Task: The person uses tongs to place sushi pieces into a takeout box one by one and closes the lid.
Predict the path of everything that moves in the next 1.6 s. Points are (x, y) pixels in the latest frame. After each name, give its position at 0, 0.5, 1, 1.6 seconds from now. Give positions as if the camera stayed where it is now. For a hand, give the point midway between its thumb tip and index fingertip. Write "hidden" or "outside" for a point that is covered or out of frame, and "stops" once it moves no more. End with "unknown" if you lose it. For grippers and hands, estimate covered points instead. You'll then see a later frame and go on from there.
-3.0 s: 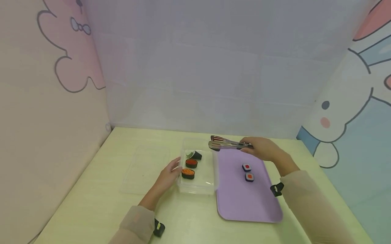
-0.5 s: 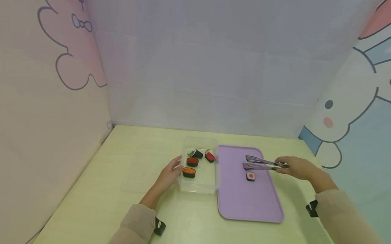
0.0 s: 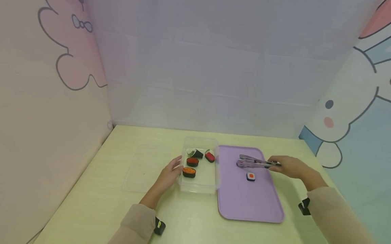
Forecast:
metal tongs: (258, 162) (246, 152) (227, 153) hidden
maki roll with red center: (241, 163) (227, 152) (209, 153) (206, 159)
right hand: (267, 167) (256, 156) (238, 155) unknown

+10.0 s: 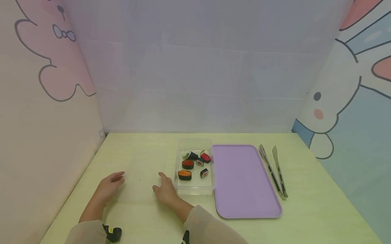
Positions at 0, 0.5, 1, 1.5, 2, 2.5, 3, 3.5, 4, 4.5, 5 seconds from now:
clear plastic lid: (140, 176) (134, 182) (148, 167) (181, 154) (194, 145) (199, 141) (199, 150) (195, 154) (195, 158) (195, 161) (195, 162)
left hand: (123, 176) (117, 174) (130, 163) (160, 154) (175, 145) (178, 146) (177, 145) (176, 148) (176, 153) (176, 157) (178, 161)
right hand: (155, 180) (148, 178) (164, 164) (198, 155) (214, 149) (220, 147) (222, 145) (214, 151) (212, 154) (212, 159) (210, 161)

